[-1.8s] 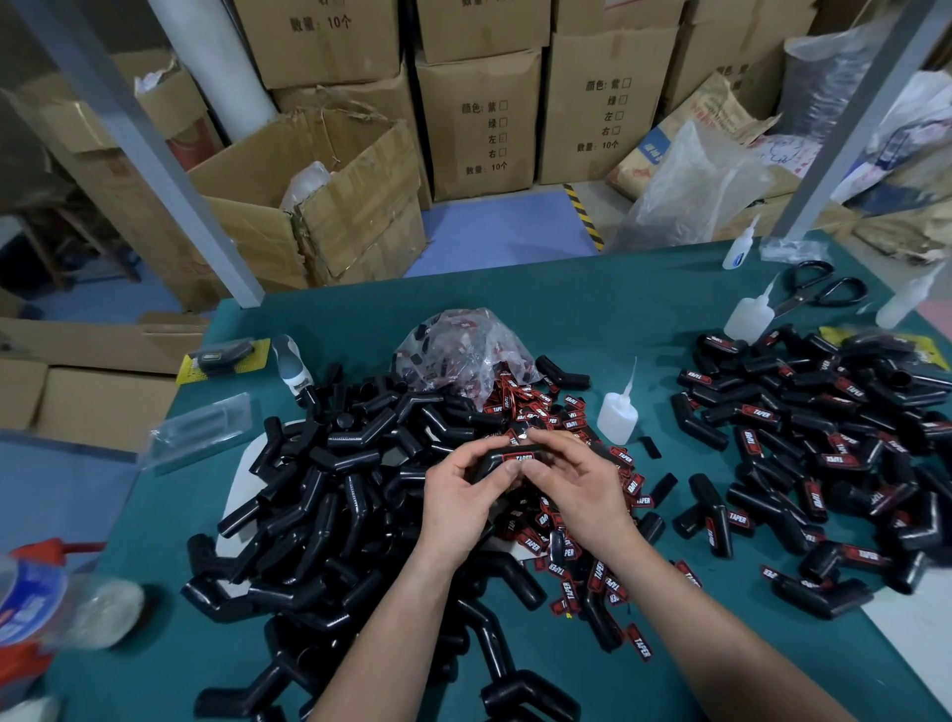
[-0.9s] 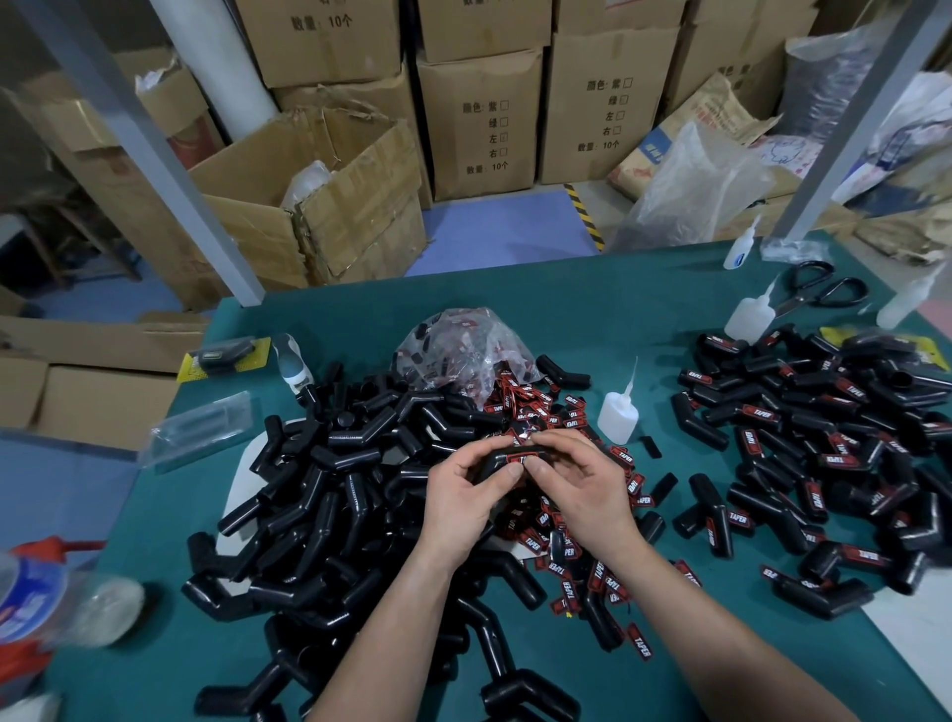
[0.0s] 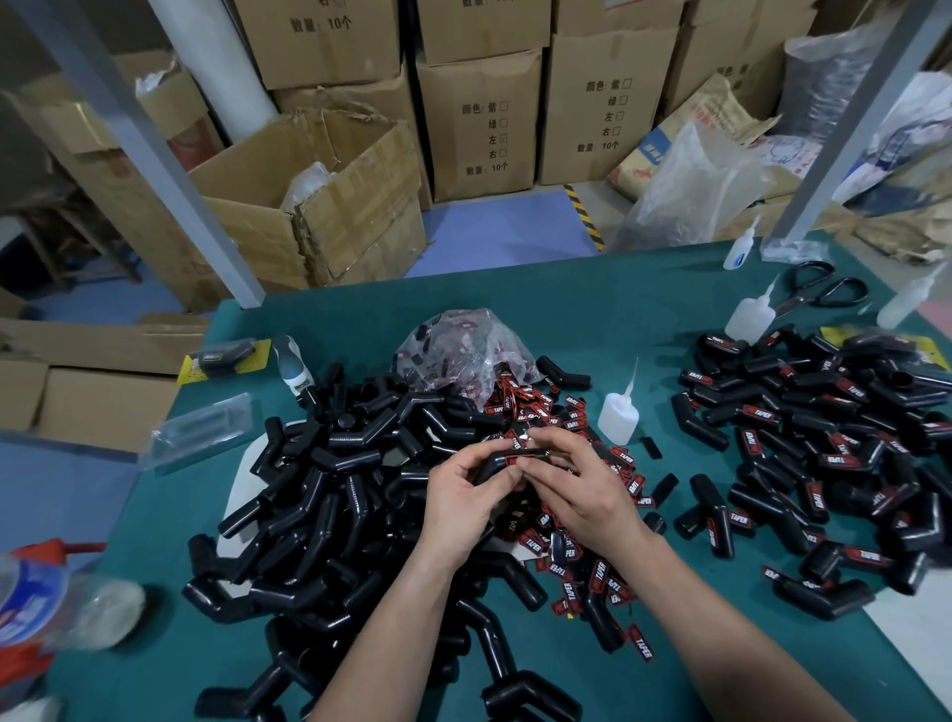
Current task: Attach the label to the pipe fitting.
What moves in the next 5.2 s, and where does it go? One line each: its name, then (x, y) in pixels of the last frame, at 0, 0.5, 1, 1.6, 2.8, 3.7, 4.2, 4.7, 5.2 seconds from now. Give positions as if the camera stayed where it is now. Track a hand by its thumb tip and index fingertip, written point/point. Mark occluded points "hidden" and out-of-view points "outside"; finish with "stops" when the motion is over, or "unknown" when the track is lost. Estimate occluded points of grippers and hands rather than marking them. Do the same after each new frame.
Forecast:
black elbow pipe fitting: (504, 459) (504, 461) (503, 472) (503, 474) (501, 473) (507, 471) (511, 472) stops
small red and black label: (519, 460) (517, 462) (525, 461) (528, 468) (523, 468) (532, 464) (536, 463) stops
left hand: (520, 464)/(516, 435) (521, 468)/(513, 433) (514, 465)/(519, 451) (517, 469)/(516, 454) (517, 471)/(519, 452) (522, 471)/(521, 446) (526, 475)/(524, 450) stops
right hand: (531, 472)/(518, 451) (534, 465)/(529, 447) (536, 464)/(531, 445) (535, 475)/(534, 457) (534, 474)/(523, 450) (539, 472)/(536, 445) (541, 472)/(542, 449) (542, 474)/(532, 450) (540, 475)/(532, 451)

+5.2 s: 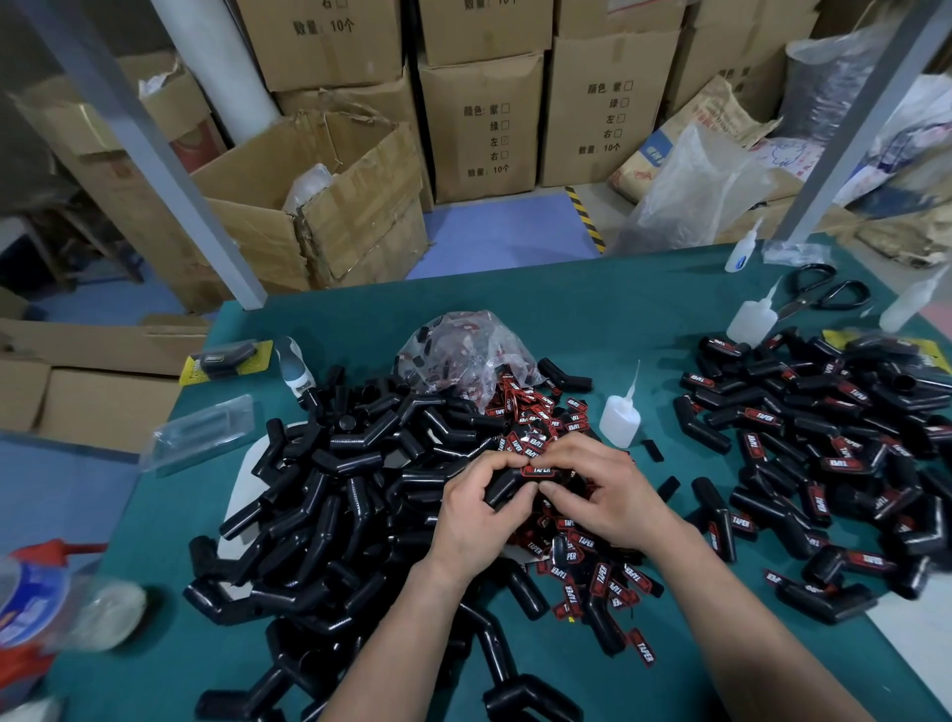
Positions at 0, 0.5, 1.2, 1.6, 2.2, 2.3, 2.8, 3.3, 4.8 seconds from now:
left hand: (532, 481)/(530, 454) (516, 469)/(520, 453) stops

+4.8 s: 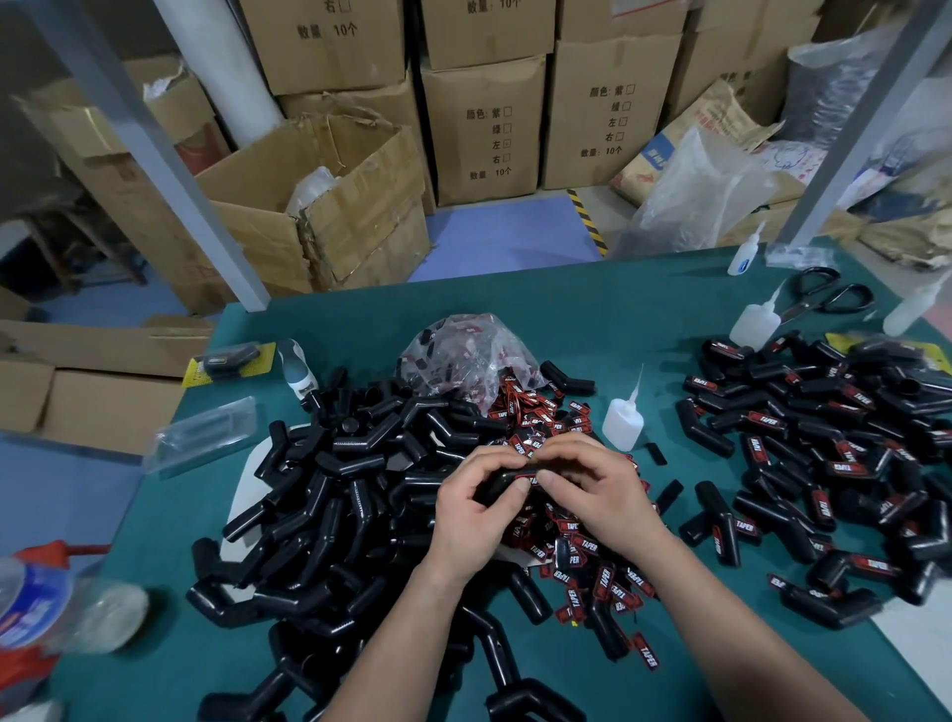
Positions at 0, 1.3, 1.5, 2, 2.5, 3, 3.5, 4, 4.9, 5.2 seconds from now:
black elbow pipe fitting: (509, 476) (506, 483) (507, 483) (508, 483) (506, 482) (506, 481) (506, 475) (504, 456) (504, 467) (513, 465)

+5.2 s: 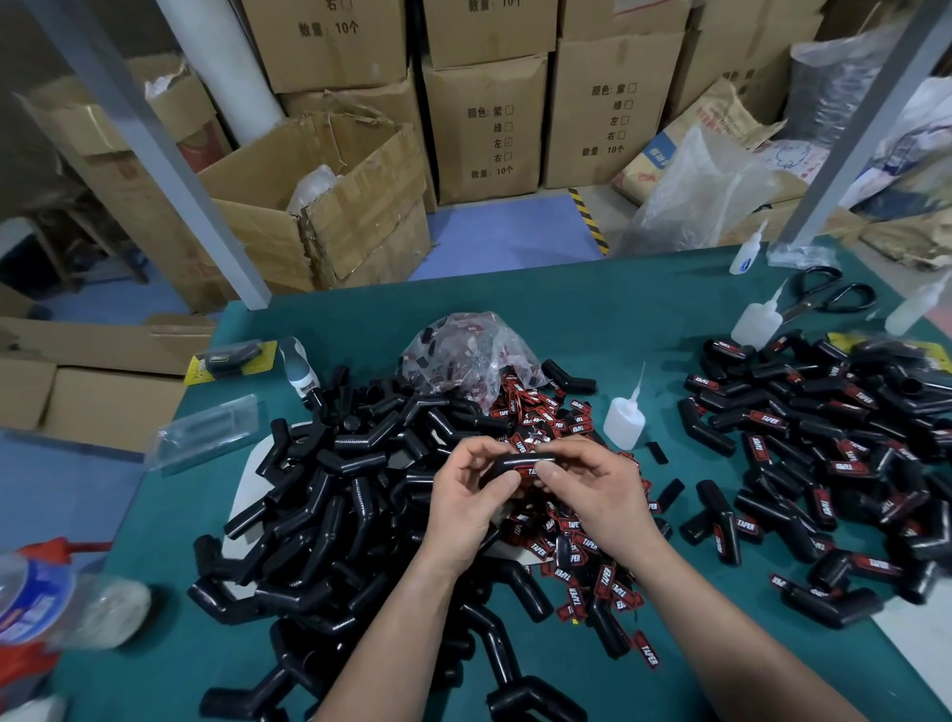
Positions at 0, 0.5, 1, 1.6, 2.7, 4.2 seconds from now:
black elbow pipe fitting: (515, 463) (525, 474) (535, 493) (534, 500) (535, 480) (508, 464)
left hand: (518, 473)/(507, 450) (522, 475)/(522, 464) (522, 475)/(522, 448) (521, 471)/(522, 457) (524, 478)/(517, 433) (514, 464)/(512, 435)

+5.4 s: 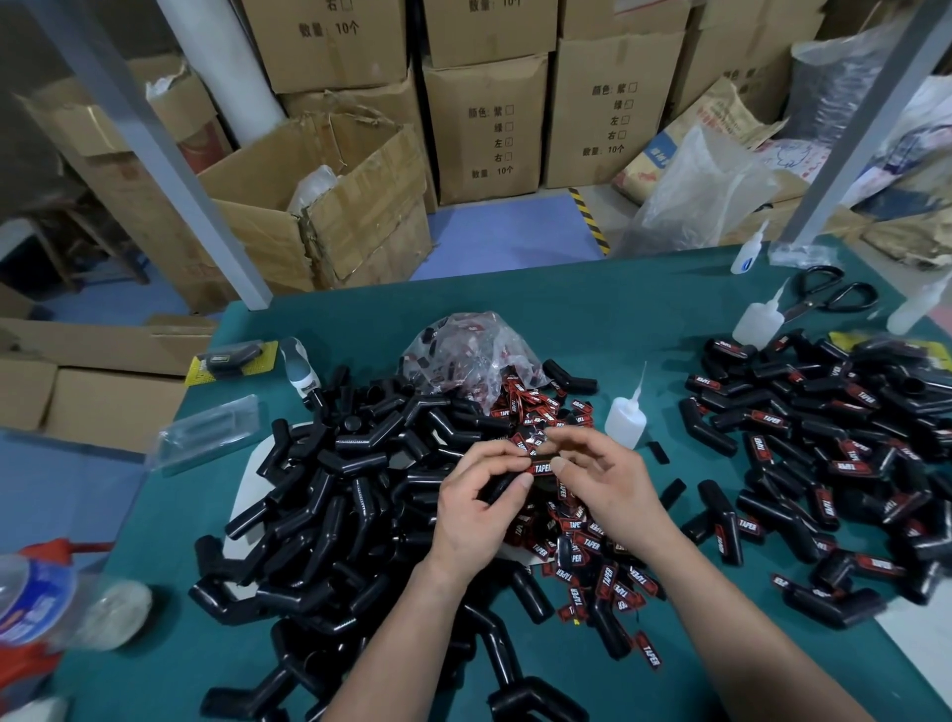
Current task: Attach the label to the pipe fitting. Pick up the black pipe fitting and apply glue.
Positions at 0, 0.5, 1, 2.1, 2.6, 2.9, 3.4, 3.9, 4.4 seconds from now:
black elbow pipe fitting: (515, 473) (535, 492) (549, 492) (663, 613) stops
black elbow pipe fitting: hidden hidden (478, 451) (496, 457) (500, 448) (495, 446) (497, 448) (504, 451) (507, 453)
white glue bottle with needle nozzle: (625, 421) (625, 421) (625, 421) (615, 427) (594, 433) (590, 443) (638, 425) (642, 443) (640, 443)
left hand: (525, 472)/(527, 457) (479, 478)/(475, 430) (489, 454)/(481, 434) (472, 441)/(469, 445) (475, 444)/(490, 431) (494, 455)/(487, 433) (501, 459)/(491, 431) (504, 460)/(492, 429) (507, 463)/(499, 437)
right hand: (548, 462)/(541, 441) (545, 457)/(545, 444) (552, 449)/(551, 429) (606, 432)/(615, 414) (586, 435)/(594, 418) (583, 451)/(594, 430) (638, 426)/(633, 419) (643, 439)/(642, 436) (642, 441)/(638, 439)

